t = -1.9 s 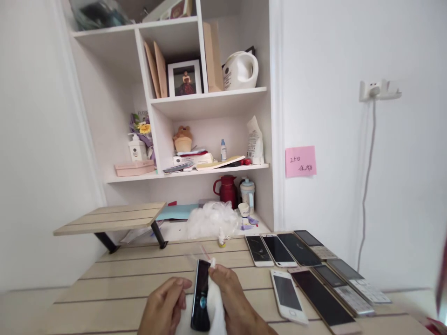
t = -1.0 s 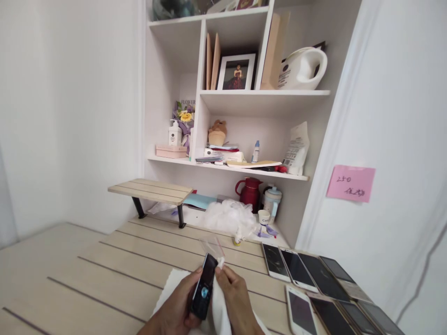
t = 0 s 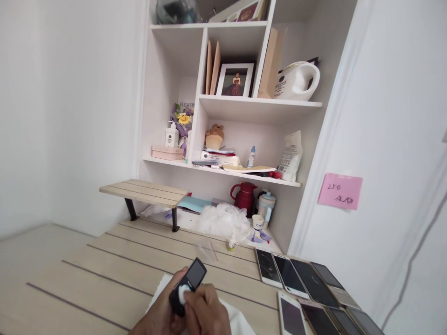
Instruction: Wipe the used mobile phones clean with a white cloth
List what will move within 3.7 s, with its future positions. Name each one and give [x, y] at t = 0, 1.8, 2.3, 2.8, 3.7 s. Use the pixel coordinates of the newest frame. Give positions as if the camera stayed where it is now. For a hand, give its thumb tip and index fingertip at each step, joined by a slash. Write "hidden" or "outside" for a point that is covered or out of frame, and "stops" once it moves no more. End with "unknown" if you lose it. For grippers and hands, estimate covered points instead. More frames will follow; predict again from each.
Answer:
white cloth: [184, 296] hidden [207, 281] [201, 290] [218, 302]

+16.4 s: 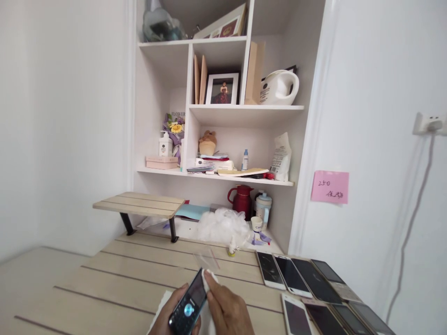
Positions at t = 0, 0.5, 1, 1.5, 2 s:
white cloth: [207, 309] [199, 301] [200, 302] [207, 311] [194, 303]
right hand: [210, 299]/[204, 275] [204, 307]/[196, 284] [203, 308]/[196, 283] [209, 299]/[202, 275] [199, 319]/[190, 294]

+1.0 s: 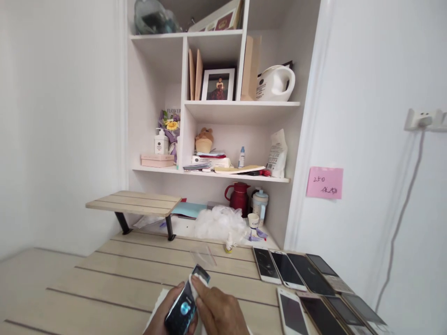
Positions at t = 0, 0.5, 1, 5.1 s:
white cloth: [196, 300] [203, 308] [190, 301] [200, 315]
left hand: [187, 290]/[188, 293] [183, 286]/[188, 296] [184, 285]/[186, 310] unknown
right hand: [199, 306]/[192, 281] [205, 297]/[198, 274] [195, 316]/[186, 293] [199, 306]/[187, 286]

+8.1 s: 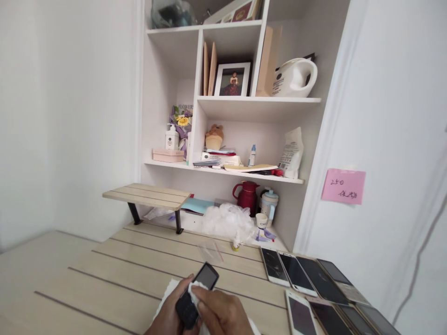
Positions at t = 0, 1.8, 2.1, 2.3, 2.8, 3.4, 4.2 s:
black keypad mobile phone: [196, 294] [185, 294] [185, 293] [185, 294] [183, 294] [182, 295] hidden
white cloth: [196, 300] [216, 309] [216, 313] [214, 313] [215, 312] [211, 315] [198, 322]
left hand: [197, 289]/[197, 288] [184, 268]/[192, 268] [184, 273]/[184, 271] unknown
right hand: [199, 309]/[190, 293] [187, 331]/[180, 304] outside/[178, 307] [189, 326]/[184, 299] [189, 326]/[184, 298] [190, 324]/[186, 298] [195, 316]/[185, 299]

